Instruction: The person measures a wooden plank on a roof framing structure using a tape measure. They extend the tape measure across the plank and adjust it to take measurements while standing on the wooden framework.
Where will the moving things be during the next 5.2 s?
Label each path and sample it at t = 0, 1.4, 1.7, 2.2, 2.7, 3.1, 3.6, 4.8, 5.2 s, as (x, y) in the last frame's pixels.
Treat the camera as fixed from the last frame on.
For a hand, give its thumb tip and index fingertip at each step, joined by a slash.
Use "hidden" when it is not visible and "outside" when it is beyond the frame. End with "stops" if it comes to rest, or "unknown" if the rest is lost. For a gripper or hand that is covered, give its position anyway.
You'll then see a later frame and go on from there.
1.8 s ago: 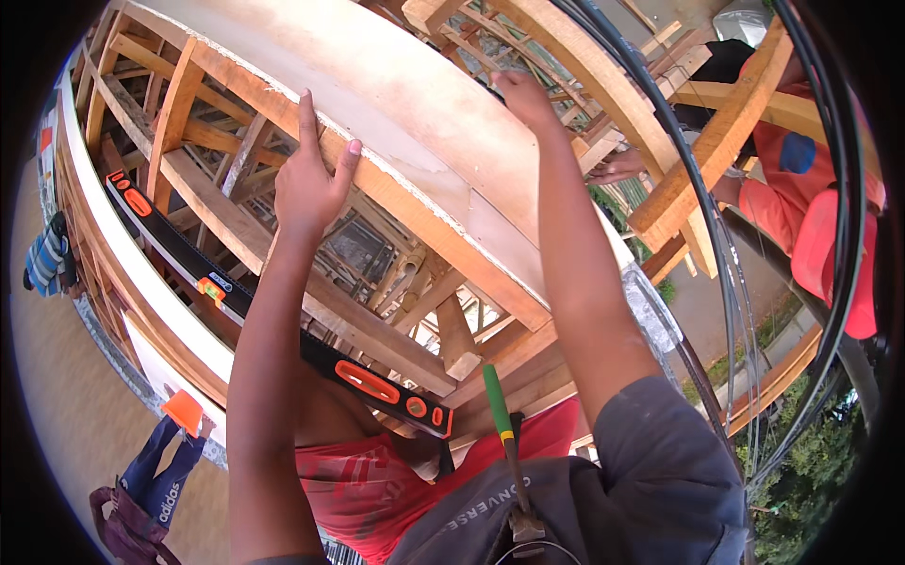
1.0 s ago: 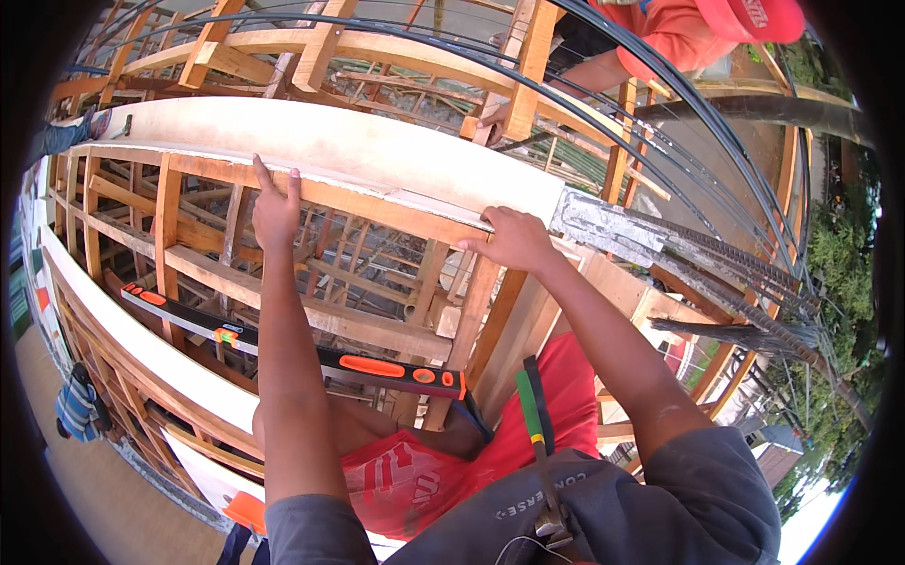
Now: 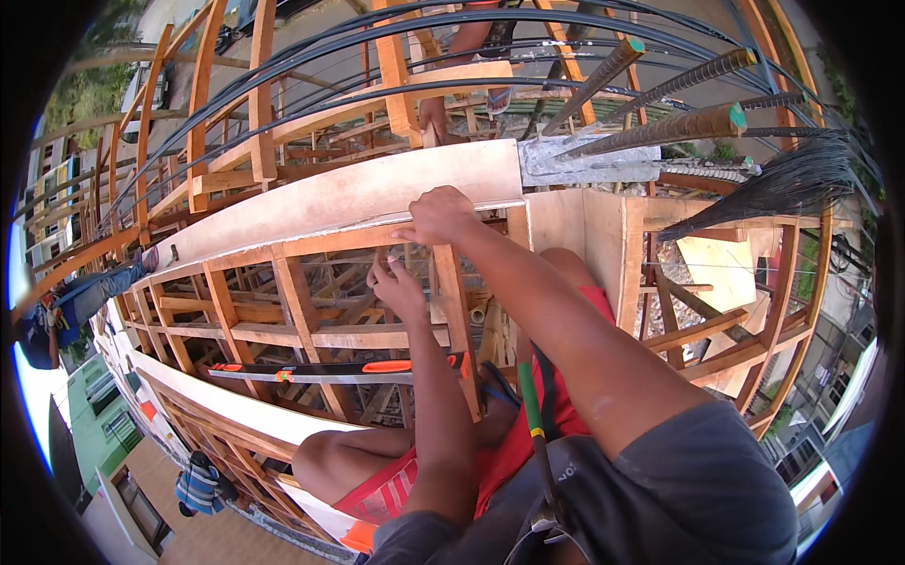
left hand: (389, 256)/(377, 252) (478, 321)/(465, 310) (499, 426)/(484, 421) (500, 389)/(496, 386) (377, 282)/(350, 284) (341, 304)/(333, 335) (357, 299)/(337, 331) stops
right hand: (399, 236)/(431, 220) (604, 297)/(635, 261) (604, 293)/(635, 256) (606, 290)/(638, 254) (608, 287)/(642, 251) (611, 285)/(642, 251) (622, 285)/(654, 250) stops

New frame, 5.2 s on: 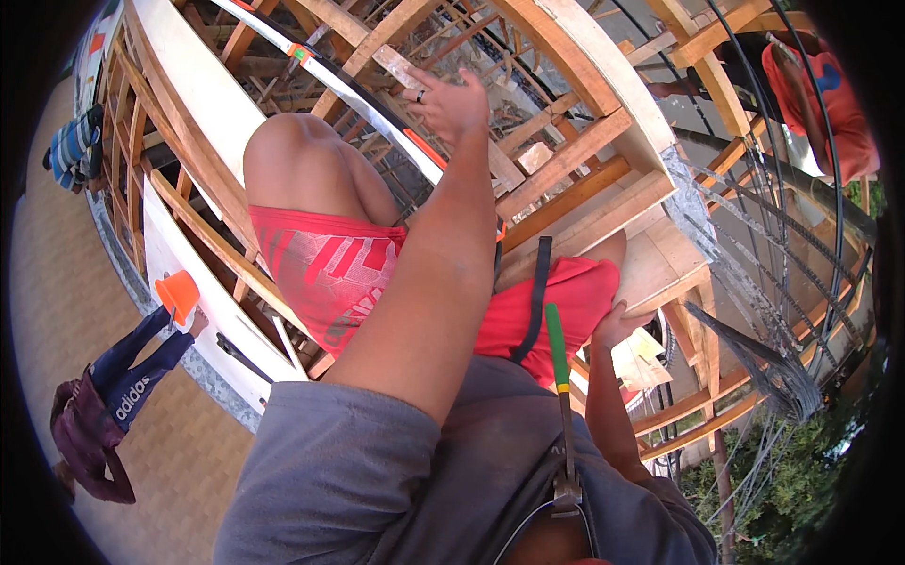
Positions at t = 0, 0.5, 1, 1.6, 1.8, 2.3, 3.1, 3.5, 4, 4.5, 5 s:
long black, white and orange spirit level: (301, 54) (301, 54) (301, 54) (301, 54) (301, 54) (301, 54) (301, 54) (301, 54) (301, 54) (301, 54) (326, 37)
left hand: (461, 74)/(402, 74) (463, 72)/(403, 73) (461, 75)/(404, 75) (462, 74)/(405, 73) (466, 73)/(407, 71) (468, 68)/(412, 66) (452, 67)/(396, 69) (447, 68)/(394, 70) (443, 74)/(392, 63) (439, 100)/(391, 83) (420, 93)/(414, 92)
right hand: (624, 301)/(656, 311) (623, 301)/(654, 310) (624, 299)/(655, 308) (625, 297)/(655, 306) (626, 296)/(656, 305) (622, 297)/(652, 305) (616, 295)/(650, 304) (611, 293)/(646, 302) (609, 289)/(646, 294) (616, 289)/(651, 292) (621, 287)/(656, 292)

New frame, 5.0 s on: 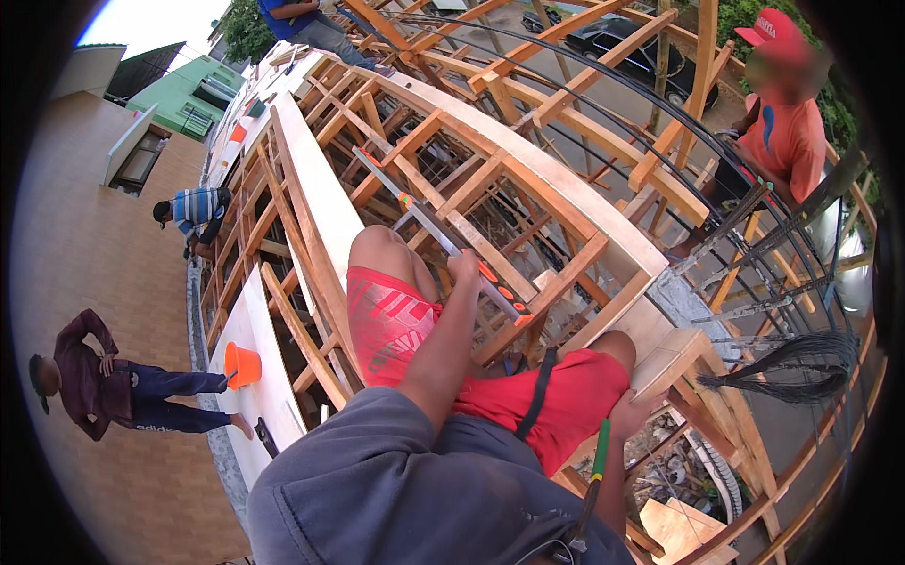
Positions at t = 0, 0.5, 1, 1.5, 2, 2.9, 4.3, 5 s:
long black, white and orange spirit level: (407, 202) (438, 164) (448, 160) (441, 162) stops
left hand: (464, 251)/(461, 252) (497, 217)/(491, 220) (523, 217)/(512, 217) (485, 234)/(464, 226) (485, 250)/(463, 254) (486, 254)/(465, 260) (483, 255)/(462, 260) (485, 257)/(458, 259)

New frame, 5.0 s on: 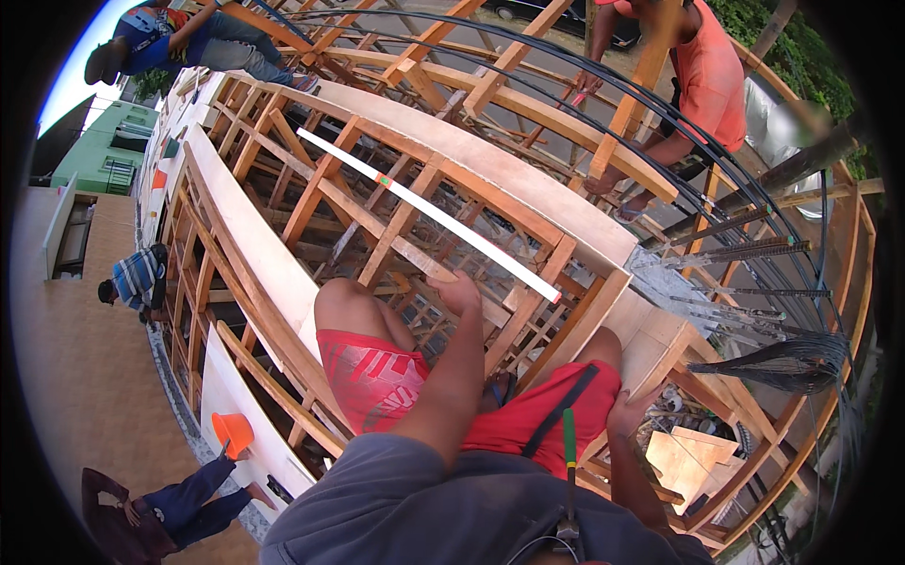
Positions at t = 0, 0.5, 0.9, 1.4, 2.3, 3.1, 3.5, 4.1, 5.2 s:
left hand: (455, 269)/(427, 276) (455, 269)/(425, 277) (456, 271)/(425, 278) (457, 270)/(425, 278) (463, 259)/(431, 267) (368, 382)/(353, 370) (392, 379)/(367, 365) (369, 366)/(346, 360) (439, 260)/(410, 276)
right hand: (629, 391)/(667, 385) (629, 388)/(666, 383) (628, 391)/(663, 386) (629, 392)/(665, 387) (631, 381)/(665, 374) (598, 344)/(631, 326) (631, 364)/(665, 353) (635, 372)/(670, 364) (651, 353)/(678, 350)

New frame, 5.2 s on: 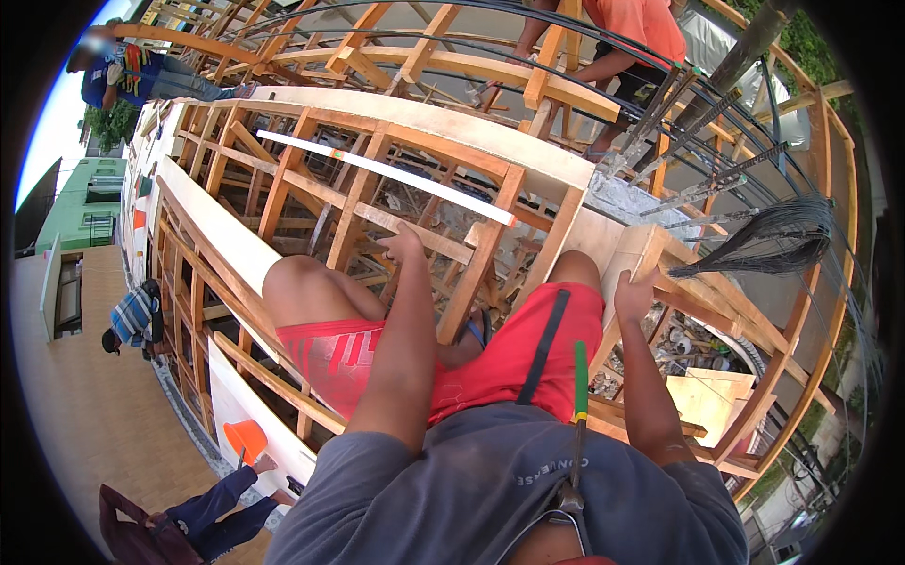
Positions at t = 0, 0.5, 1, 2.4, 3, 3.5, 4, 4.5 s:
left hand: (397, 221)/(375, 244) (387, 218)/(356, 228) (393, 219)/(357, 231) (382, 226)/(353, 234) (377, 240)/(370, 246) (348, 477)/(357, 471) (236, 376)/(258, 367) (252, 354)/(241, 330)
right hand: (627, 272)/(655, 265) (633, 281)/(664, 277) (634, 284)/(667, 283) (632, 292)/(662, 291) (628, 336)/(645, 314) (640, 394)/(638, 393) (634, 297)/(636, 303) (459, 225)/(465, 203)

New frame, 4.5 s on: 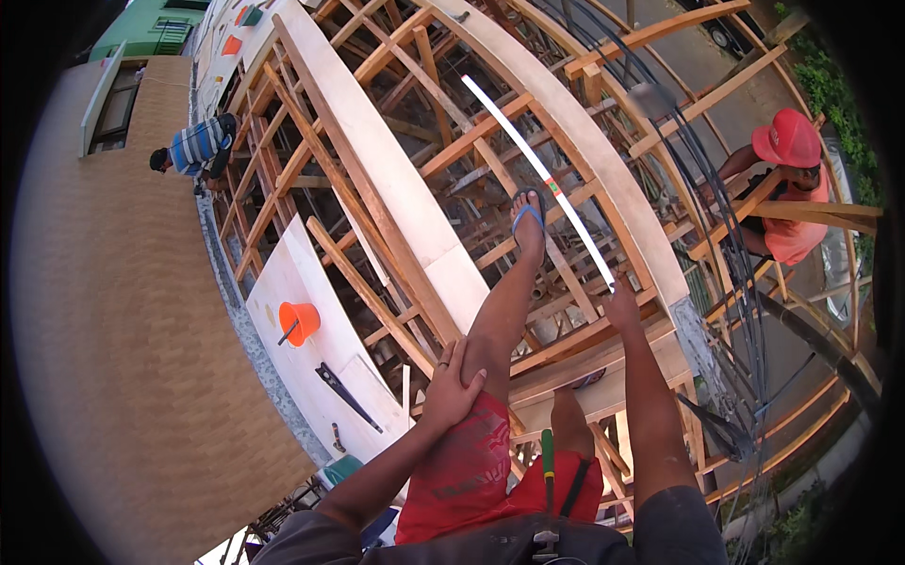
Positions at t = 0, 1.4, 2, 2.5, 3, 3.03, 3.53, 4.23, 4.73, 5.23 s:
long black, white and orange spirit level: (554, 186) (375, 219) (399, 232) (402, 222) stops
left hand: (483, 374)/(462, 339) (436, 269)/(423, 258) (441, 289)/(422, 279) (441, 298)/(424, 297) (471, 386)/(472, 381) (467, 381)/(468, 377) (426, 295)/(429, 282) (386, 215)/(391, 216) (360, 249)/(367, 249) (342, 218)/(351, 223)
right hand: (604, 300)/(614, 284) (473, 341)/(465, 300) (625, 429)/(629, 426) (573, 382)/(571, 377) (664, 396)/(661, 385) (678, 389)/(676, 377) unknown

